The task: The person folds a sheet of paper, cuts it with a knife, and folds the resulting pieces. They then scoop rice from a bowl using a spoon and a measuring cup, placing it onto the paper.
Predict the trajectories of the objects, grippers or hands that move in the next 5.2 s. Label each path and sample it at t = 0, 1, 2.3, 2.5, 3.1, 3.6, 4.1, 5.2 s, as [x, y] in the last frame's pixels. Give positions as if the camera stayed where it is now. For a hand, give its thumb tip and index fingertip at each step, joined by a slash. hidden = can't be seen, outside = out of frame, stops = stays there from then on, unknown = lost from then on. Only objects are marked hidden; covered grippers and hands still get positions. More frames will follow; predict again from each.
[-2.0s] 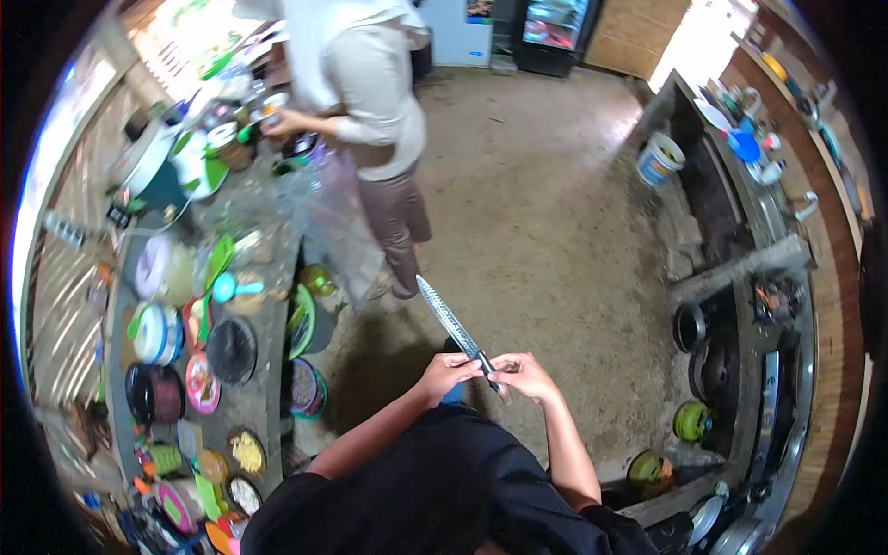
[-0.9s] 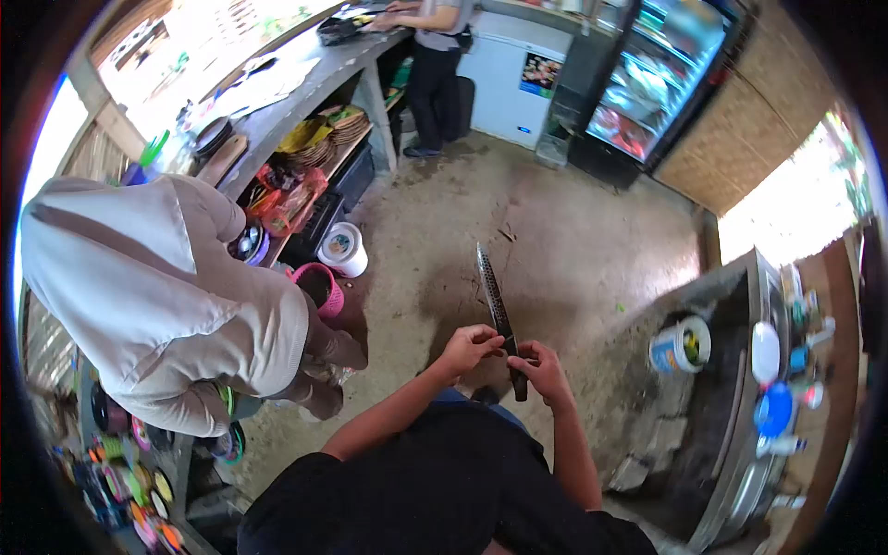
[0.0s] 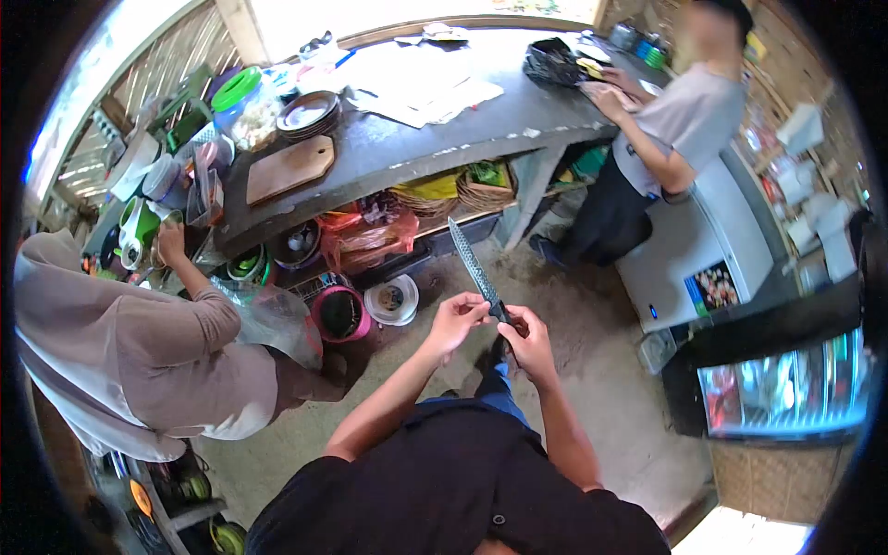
kitchen knife with black handle: [484, 284] [462, 113] [472, 111] [466, 111] [459, 107] [452, 105] [455, 101] [456, 98]
left hand: [486, 300]/[488, 302] [415, 99]/[413, 89] [433, 88]/[428, 89] [432, 85]/[426, 88] [438, 82]/[430, 79] unknown
right hand: [501, 323]/[502, 308] [478, 118]/[475, 107] [494, 112]/[486, 101] [489, 112]/[481, 100] [476, 112]/[471, 99] [465, 108]/[460, 97] [462, 103]/[458, 91] [465, 99]/[461, 88]

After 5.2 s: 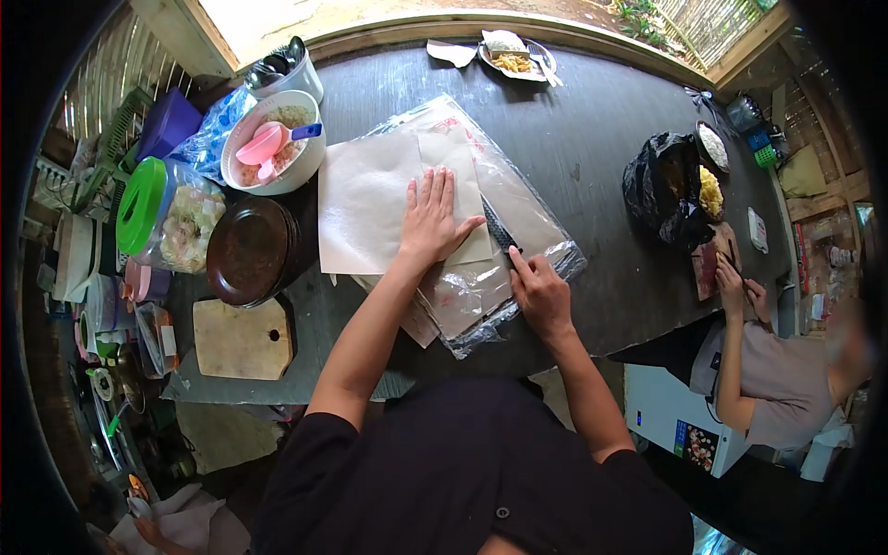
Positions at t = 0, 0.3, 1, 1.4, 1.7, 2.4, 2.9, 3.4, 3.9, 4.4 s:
kitchen knife with black handle: [502, 236] [504, 220] [498, 192] [530, 182] [528, 190] stops
dark brown plate: [247, 251] [247, 251] [247, 251] [247, 251] [247, 251] [247, 251] [244, 251] [359, 332] [391, 351] [396, 351]
right hand: [515, 272]/[513, 247] [515, 254]/[516, 228] [507, 210]/[506, 188] [539, 219]/[543, 197] [532, 229]/[540, 204] [275, 236]/[283, 208] [274, 240]/[284, 205] [409, 335]/[412, 297] [441, 356]/[444, 320] [462, 284]/[461, 270]

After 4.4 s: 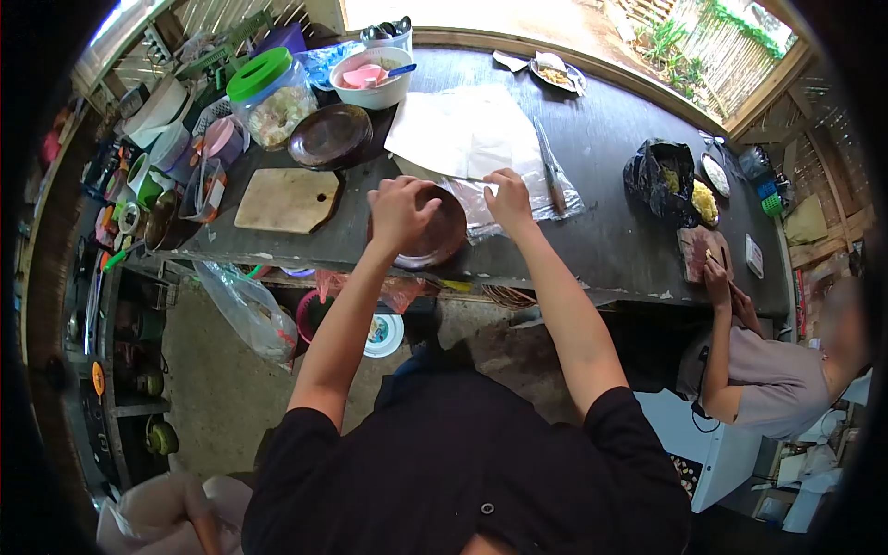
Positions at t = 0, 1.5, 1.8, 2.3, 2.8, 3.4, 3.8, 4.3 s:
left hand: [436, 198]/[429, 180] [489, 169]/[483, 161] [482, 143]/[471, 145] [479, 141]/[475, 126] [493, 148]/[481, 122] [490, 165]/[478, 121] [481, 170]/[471, 121] [476, 165]/[465, 132]
right hand: [486, 182]/[488, 173] [511, 165]/[509, 151] [507, 150]/[514, 136] [500, 138]/[506, 132] [499, 139]/[502, 133] [491, 180]/[506, 150] [491, 188]/[508, 158] [501, 172]/[513, 163]

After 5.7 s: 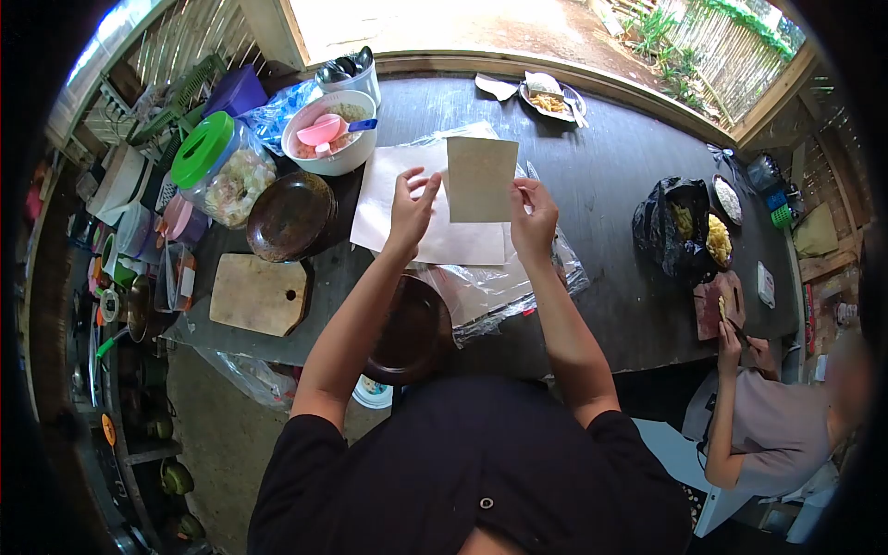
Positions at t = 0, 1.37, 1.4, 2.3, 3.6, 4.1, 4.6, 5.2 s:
narrow strip of brown paper: [481, 179] [470, 223] [470, 223] [470, 225] [470, 223] [469, 220] [467, 226] [465, 228]
left hand: [435, 170]/[424, 170] [461, 219]/[460, 215] [461, 219]/[461, 216] [447, 221]/[449, 217] [456, 219]/[445, 202] [456, 223]/[444, 200] [453, 232]/[454, 223] [455, 240]/[450, 223]
right hand: [510, 182]/[512, 180] [486, 216]/[480, 211] [486, 217]/[481, 212] [486, 221]/[486, 217] [491, 219]/[492, 202] [496, 238]/[501, 213] [476, 232]/[468, 225] [472, 250]/[476, 224]

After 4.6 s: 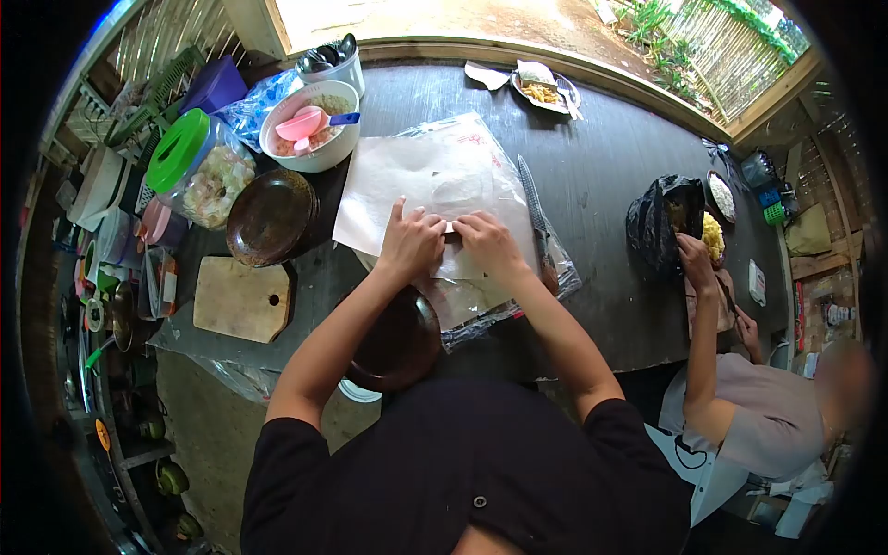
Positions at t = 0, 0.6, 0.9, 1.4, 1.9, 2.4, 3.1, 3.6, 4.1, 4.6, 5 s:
narrow strip of brown paper: [455, 225] [454, 227] [458, 224] [427, 244] [379, 332] [381, 329] [432, 268] [446, 208] [437, 216] stops
dark brown plate: [386, 336] [386, 336] [386, 336] [386, 336] [386, 336] [381, 336] [433, 277] [446, 211] stops
left hand: [440, 232]/[442, 222] [443, 240]/[438, 222] [439, 230]/[440, 223] [404, 258]/[399, 246] [352, 349]/[348, 339] [351, 349]/[336, 322] [402, 293]/[393, 260] [424, 218]/[415, 195] [410, 216]/[415, 207] [389, 190]/[376, 179] [314, 130]/[293, 133]
right hand: [465, 232]/[456, 224] [460, 250]/[464, 224] [480, 228]/[479, 213] [451, 240]/[451, 230] [398, 335]/[401, 327] [415, 333]/[425, 299] [478, 274]/[498, 239] [483, 206]/[496, 181] [449, 214]/[445, 205] [430, 203]/[434, 183] [337, 116]/[352, 104]

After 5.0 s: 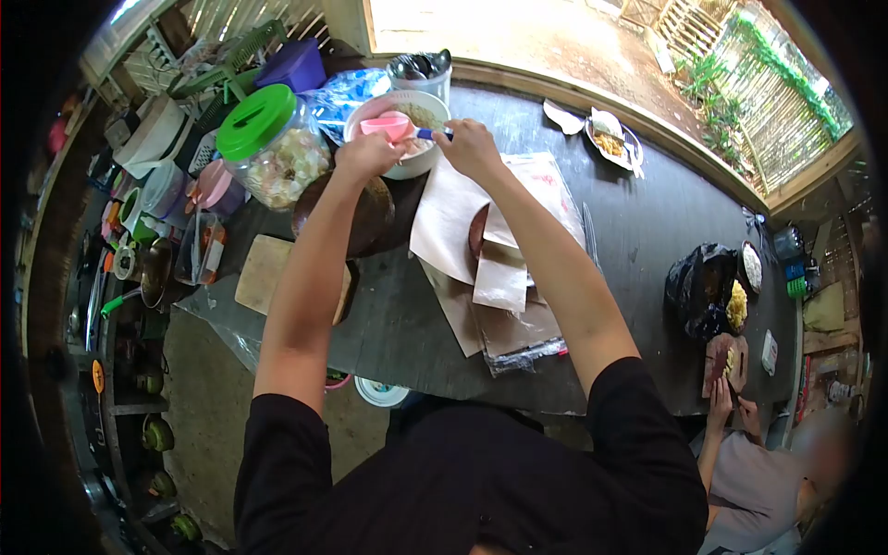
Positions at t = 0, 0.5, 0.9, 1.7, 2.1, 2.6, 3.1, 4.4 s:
pink measuring cup: [383, 129] [391, 131] [367, 114] [372, 107] [371, 107] [376, 106] [369, 93] [376, 109]
white rice spoon with blue handle: [419, 133] [429, 127] [421, 98] [425, 114] [428, 124] [408, 149] [451, 98] [404, 126]
left hand: [406, 139]/[381, 135] [368, 146]/[360, 144] [334, 140]/[332, 135] [346, 138]/[342, 129] [348, 136]/[343, 133] [352, 135]/[346, 128] [343, 124]/[332, 123] [346, 137]/[340, 138]
right hand: [433, 132]/[447, 123] [441, 130]/[443, 126] [431, 99]/[433, 92] [439, 120]/[440, 114] [439, 129]/[444, 131] [420, 142]/[435, 152] [469, 93]/[469, 95] [419, 129]/[418, 130]

